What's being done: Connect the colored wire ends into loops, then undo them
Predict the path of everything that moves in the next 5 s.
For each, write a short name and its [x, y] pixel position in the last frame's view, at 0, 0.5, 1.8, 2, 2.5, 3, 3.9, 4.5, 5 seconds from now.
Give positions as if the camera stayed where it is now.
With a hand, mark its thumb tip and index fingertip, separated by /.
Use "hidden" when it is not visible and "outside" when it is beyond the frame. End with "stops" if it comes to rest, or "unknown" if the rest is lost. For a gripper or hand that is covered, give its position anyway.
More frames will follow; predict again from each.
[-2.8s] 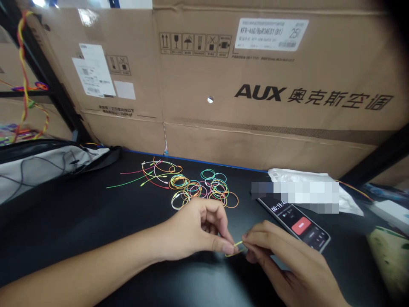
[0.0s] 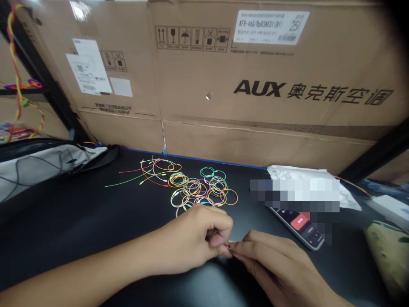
yellow wire with screw ends: [229, 246] [232, 255] [228, 250] [231, 253] [232, 244] [235, 246] [238, 262] [236, 247] [232, 255]
left hand: [229, 256]/[211, 246] [233, 262]/[220, 246] [231, 261]/[217, 249] [233, 264]/[222, 251] [228, 250]/[215, 246] [235, 270]/[225, 250] [229, 239]/[220, 264] [242, 263]/[218, 244] [231, 259]/[204, 247]
right hand: [242, 251]/[229, 255] [243, 261]/[230, 267] [247, 257]/[232, 255] [252, 266]/[232, 261] [247, 253]/[231, 252] [242, 259]/[231, 266] [241, 292]/[242, 258] [245, 248]/[242, 261] unknown

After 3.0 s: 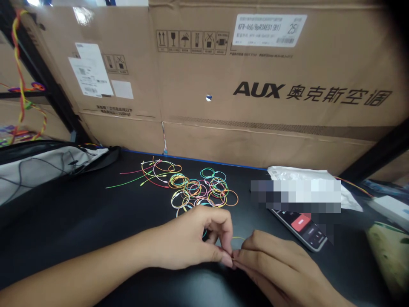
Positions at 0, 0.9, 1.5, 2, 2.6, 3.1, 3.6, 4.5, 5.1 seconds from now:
yellow wire with screw ends: [235, 247] [239, 263] [237, 249] [233, 256] [235, 243] [234, 250] [234, 244] [237, 247] [234, 245]
left hand: [236, 272]/[225, 251] [229, 240]/[221, 266] [242, 265]/[218, 245] [232, 261]/[205, 249] [233, 252]/[212, 242] [230, 258]/[202, 241] [232, 250]/[207, 241] [235, 258]/[207, 235] [226, 238]/[211, 254]
right hand: [242, 261]/[232, 267] [241, 293]/[242, 259] [245, 249]/[243, 263] unknown

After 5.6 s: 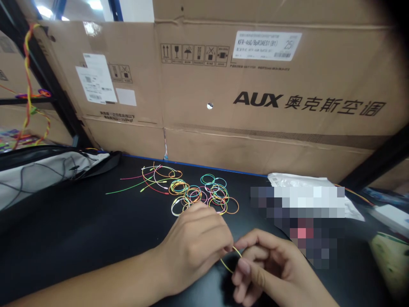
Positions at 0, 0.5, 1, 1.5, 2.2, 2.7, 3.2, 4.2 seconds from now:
left hand: [229, 241]/[229, 256] [244, 272]/[226, 252] [239, 259]/[224, 245] [233, 249]/[228, 249] [239, 253]/[228, 252] [234, 250]/[240, 264] [243, 270]/[232, 254] [234, 261]/[235, 262]
right hand: [234, 257]/[234, 257] [247, 261]/[240, 272] [239, 254]/[234, 267] [237, 248]/[232, 261] [237, 252]/[232, 265] [244, 252]/[233, 262] [248, 267]/[236, 267] [244, 263]/[239, 276]

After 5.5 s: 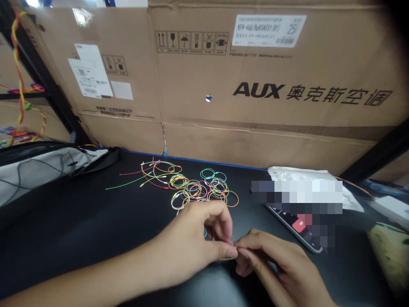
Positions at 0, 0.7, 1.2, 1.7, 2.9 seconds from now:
yellow wire with screw ends: [230, 254] [231, 251] [233, 257] hidden [233, 240]
left hand: [240, 256]/[227, 243] [237, 249]/[238, 235] [237, 244]/[244, 254] [235, 257]/[236, 240] [230, 227]/[233, 234]
right hand: [242, 252]/[235, 264] [241, 247]/[237, 260] [242, 242]/[240, 260] [239, 256]/[234, 265] [235, 230]/[233, 239]

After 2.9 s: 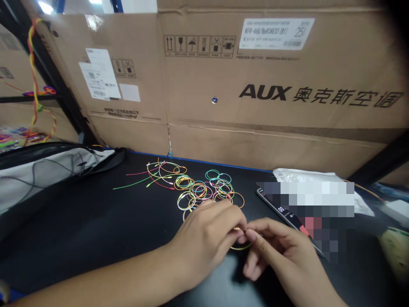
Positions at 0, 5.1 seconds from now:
yellow wire with screw ends: [241, 240] [254, 243]
left hand: [239, 227]/[241, 234] [240, 240]/[231, 233]
right hand: [243, 229]/[241, 239] [285, 222]/[284, 220]

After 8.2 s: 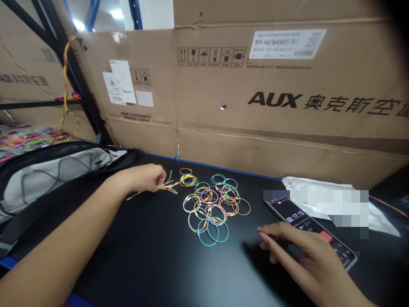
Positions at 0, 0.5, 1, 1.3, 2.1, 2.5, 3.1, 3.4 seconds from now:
bunch of open colored wires: [160, 186] [147, 185] stops
orange wire loop: [243, 207] [243, 207] [243, 207] [243, 207] [247, 220] [246, 226] [251, 240] [251, 235]
small stack of yellow wire loops: [189, 180] [188, 179] [188, 178] [187, 177] [192, 178] [196, 182] [203, 182] [205, 176]
left hand: [155, 189]/[158, 188] [184, 186]/[189, 183] [186, 185]/[185, 186] [183, 183]/[184, 183] [188, 184]/[186, 188] [195, 187]/[193, 190] [197, 182]/[195, 185] [197, 176]/[197, 180]
right hand: [265, 238]/[257, 237] [264, 238]/[258, 240] [264, 240]/[257, 238] [265, 240]/[258, 240] [255, 230]/[252, 236] [254, 236]/[254, 244] [254, 250]/[256, 251] [259, 246]/[253, 252]

